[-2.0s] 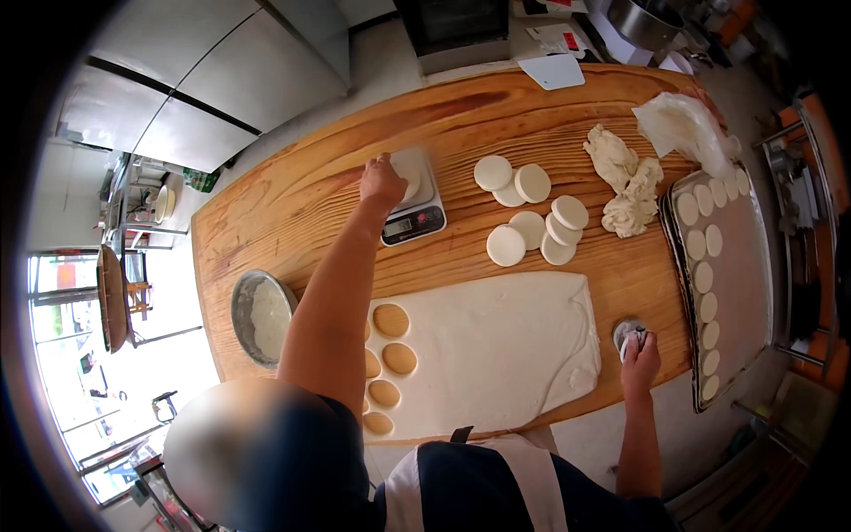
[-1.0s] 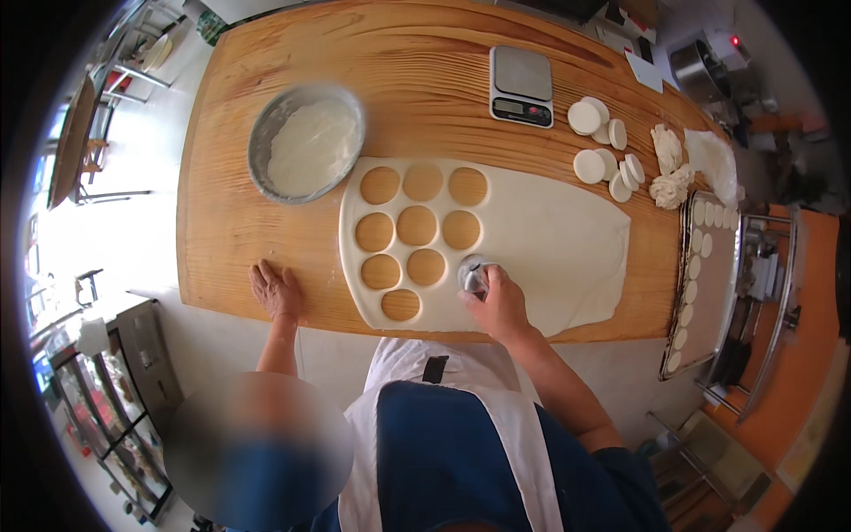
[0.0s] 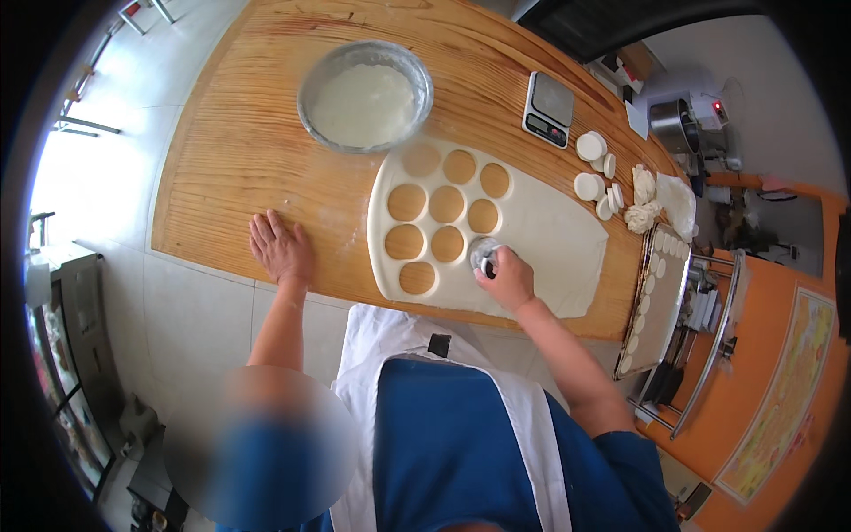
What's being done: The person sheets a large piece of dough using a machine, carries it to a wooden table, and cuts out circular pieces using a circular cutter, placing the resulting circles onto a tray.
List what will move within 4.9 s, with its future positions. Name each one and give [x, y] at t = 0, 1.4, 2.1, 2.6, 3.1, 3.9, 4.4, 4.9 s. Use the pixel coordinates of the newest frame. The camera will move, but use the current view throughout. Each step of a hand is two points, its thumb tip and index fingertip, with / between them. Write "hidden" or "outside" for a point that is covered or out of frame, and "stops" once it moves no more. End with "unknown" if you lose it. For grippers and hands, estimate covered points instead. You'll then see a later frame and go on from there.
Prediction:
metal circular cutter: [487, 257] [591, 268] [568, 288] [543, 291] [528, 291] [536, 305] [552, 272] [526, 195]
round dough disc: hidden [465, 256] [455, 253] [581, 153] stops
round dough disc: hidden [453, 287] [453, 287] [453, 287] [449, 290] [472, 261] [580, 175] [580, 175]
left hand: [295, 226]/[266, 212] [472, 253]/[477, 232] [477, 266]/[478, 246] [457, 247]/[454, 238] [451, 282]/[436, 270] [470, 251]/[465, 239] [434, 204]/[435, 181] [310, 224]/[292, 202]
right hand: [477, 274]/[495, 258] [583, 277]/[596, 280] [560, 293]/[572, 298] [537, 299]/[549, 301] [521, 302]/[535, 299] [527, 312]/[539, 314] [542, 280]/[555, 281] [516, 203]/[534, 197]

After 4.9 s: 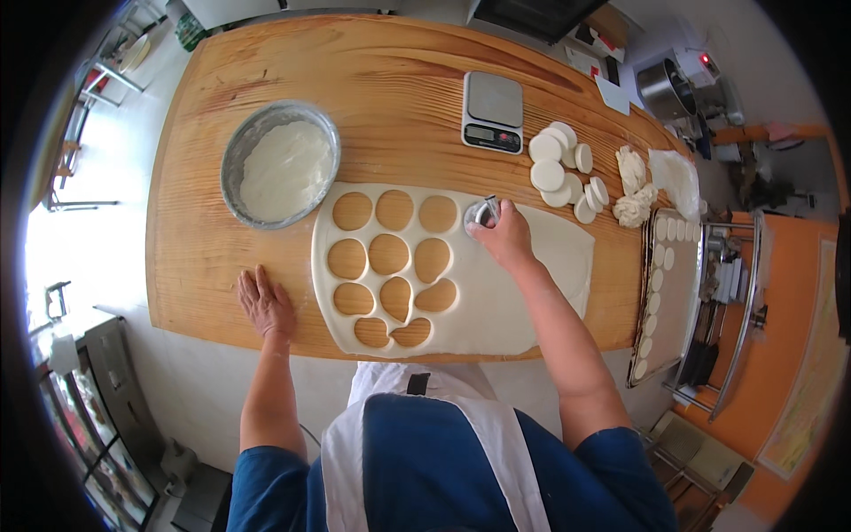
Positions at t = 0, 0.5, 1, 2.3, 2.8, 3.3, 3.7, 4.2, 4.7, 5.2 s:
metal circular cutter: [483, 215] [474, 222] [475, 258] [560, 261] [588, 186] [603, 262] [607, 292] [605, 294] [602, 294] [608, 306]
round dough disc: hidden hidden hidden [513, 249] [482, 159] [456, 103] [453, 104] [461, 104] [462, 108] [589, 271]
right hand: [471, 229]/[493, 215] [470, 234]/[484, 212] [467, 267]/[491, 254] [553, 294]/[572, 278] [581, 196]/[595, 190] [593, 275]/[604, 270] [599, 299]/[612, 295] [599, 297]/[611, 294] [597, 296]/[608, 295] [604, 307]/[614, 310]

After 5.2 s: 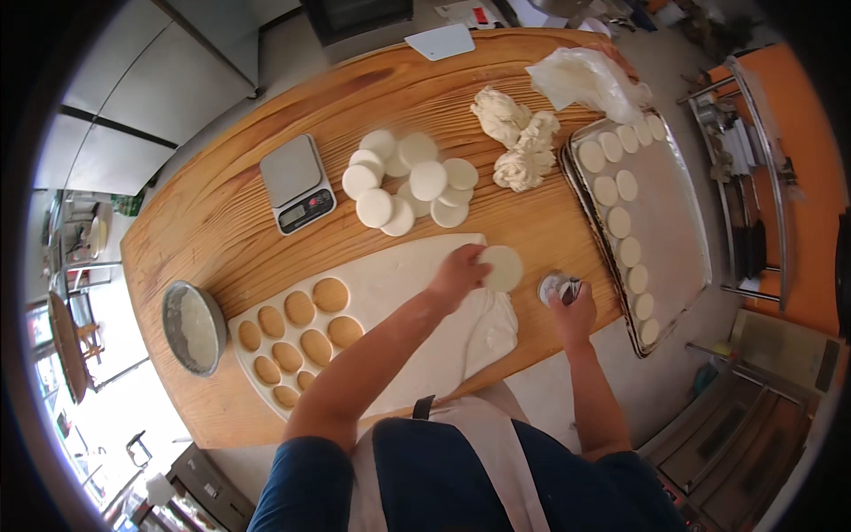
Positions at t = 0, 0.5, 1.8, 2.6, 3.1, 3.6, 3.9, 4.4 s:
metal circular cutter: [557, 289] [535, 258] [528, 260] [553, 221] [517, 261] [384, 327] [377, 361] [377, 356]
round dough disc: [500, 269] [511, 209] stops
thin dough scrap: hidden hidden hidden [478, 253] hidden hidden hidden [272, 379]
left hand: [484, 265]/[484, 253] [456, 303]/[460, 294] [483, 278]/[487, 267] [505, 268]/[505, 262] [406, 280]/[406, 267] [261, 400]/[254, 388] [271, 399]/[252, 398] [274, 398]/[255, 398]
right hand: [551, 293]/[569, 288] [530, 266]/[550, 257] [525, 268]/[542, 255] [548, 232]/[567, 219] [515, 280]/[535, 255] [384, 344]/[396, 318] [376, 374]/[383, 353] [382, 371]/[379, 355]

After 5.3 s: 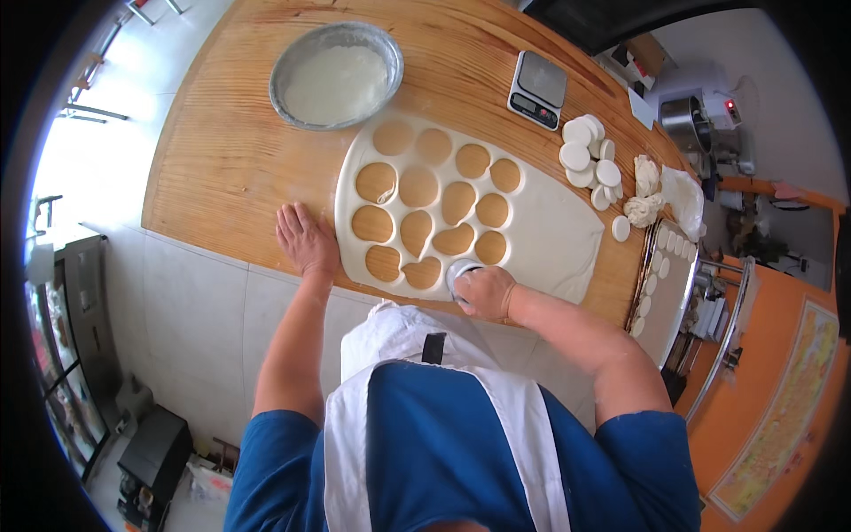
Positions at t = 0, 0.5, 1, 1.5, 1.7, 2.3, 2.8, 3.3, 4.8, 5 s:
metal circular cutter: [463, 279] [516, 283] [592, 272] [621, 247] [624, 221] [624, 228] [612, 268] [602, 275] [598, 271] [599, 269]
round dough disc: hidden hidden [554, 258] [516, 97] [510, 72] [509, 74] [513, 76] [521, 81] [617, 251] [617, 251]
left hand: [319, 220]/[294, 205] [421, 250]/[428, 247] [558, 241]/[562, 249] [529, 96]/[521, 91] [514, 70]/[506, 60] [474, 50]/[472, 41] [503, 62]/[497, 48] [520, 80]/[502, 63] [552, 273]/[555, 270] [581, 265]/[584, 262]
right hand: [461, 301]/[465, 285] [510, 297]/[526, 292] [590, 294]/[600, 286] [616, 258]/[622, 255] [615, 232]/[622, 228] [615, 240]/[625, 236] [604, 279]/[613, 277] [596, 287]/[604, 284] [596, 272]/[607, 270] [594, 276]/[606, 269]

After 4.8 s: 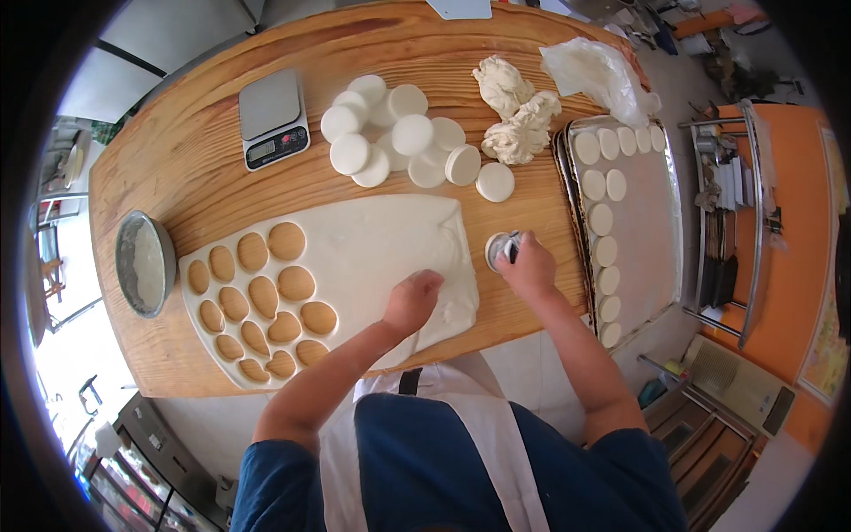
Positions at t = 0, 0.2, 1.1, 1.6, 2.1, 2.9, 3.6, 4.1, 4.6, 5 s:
metal circular cutter: [503, 250] [501, 248] [472, 245] [354, 243] [331, 222] [351, 268] [337, 271] [363, 337] [446, 285] [501, 219]
round dough disc: hidden hidden hidden hidden hidden hidden hidden hidden [414, 269] [390, 203]
left hand: [431, 288]/[437, 280] [473, 255]/[478, 247] [186, 326]/[182, 320] [234, 353]/[215, 352] [212, 357]/[198, 364] [211, 354]/[198, 362] [210, 355]/[197, 360] [337, 305]/[379, 297] [395, 252]/[435, 246] [374, 192]/[384, 186]
right hand: [499, 254]/[519, 241] [498, 260]/[514, 241] [467, 254]/[486, 245] [347, 259]/[369, 234] [324, 234]/[342, 205] [349, 278]/[364, 249] [342, 289]/[340, 269] [366, 364]/[378, 341] [449, 327]/[471, 305] [486, 247]/[511, 230]

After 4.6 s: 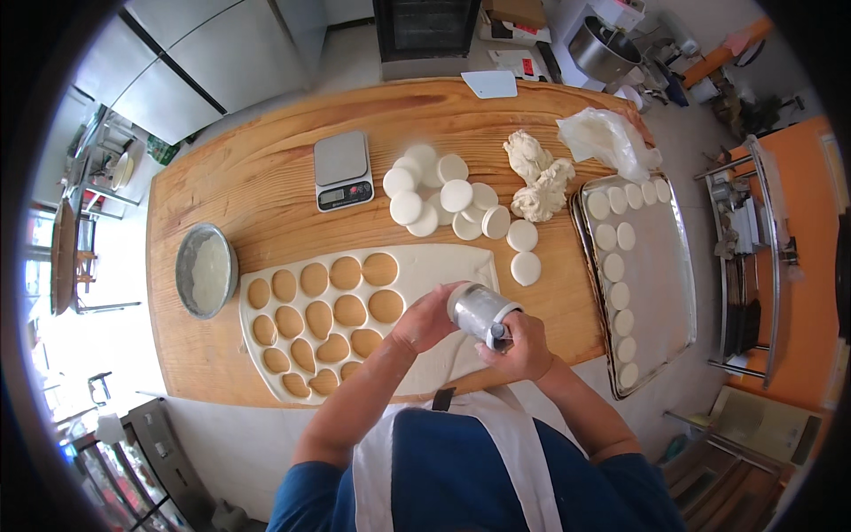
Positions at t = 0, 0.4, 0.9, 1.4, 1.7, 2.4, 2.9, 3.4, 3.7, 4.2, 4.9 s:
metal circular cutter: [480, 313] [525, 264] [537, 265] [543, 261] [547, 269] [542, 303] [502, 314] [406, 340] [408, 338] [405, 347] [399, 371]
round dough disc: [455, 301] [436, 252] [335, 158] [332, 159] [332, 159] [356, 177] [403, 207] stops
left hand: [441, 286]/[472, 285] [423, 241]/[431, 238] [312, 163]/[308, 153] [288, 171]/[283, 161] [301, 163]/[295, 155] [358, 179]/[348, 182] [352, 249]/[349, 232] [255, 385]/[255, 403] stops
right hand: [481, 348]/[500, 329] [514, 288]/[533, 273] [529, 282]/[542, 269] [538, 279]/[548, 267] [540, 293]/[556, 277] [534, 325]/[549, 313] [494, 333]/[510, 317] [403, 359]/[413, 334] [406, 349]/[416, 330] [407, 363]/[414, 344] [411, 392]/[404, 379]

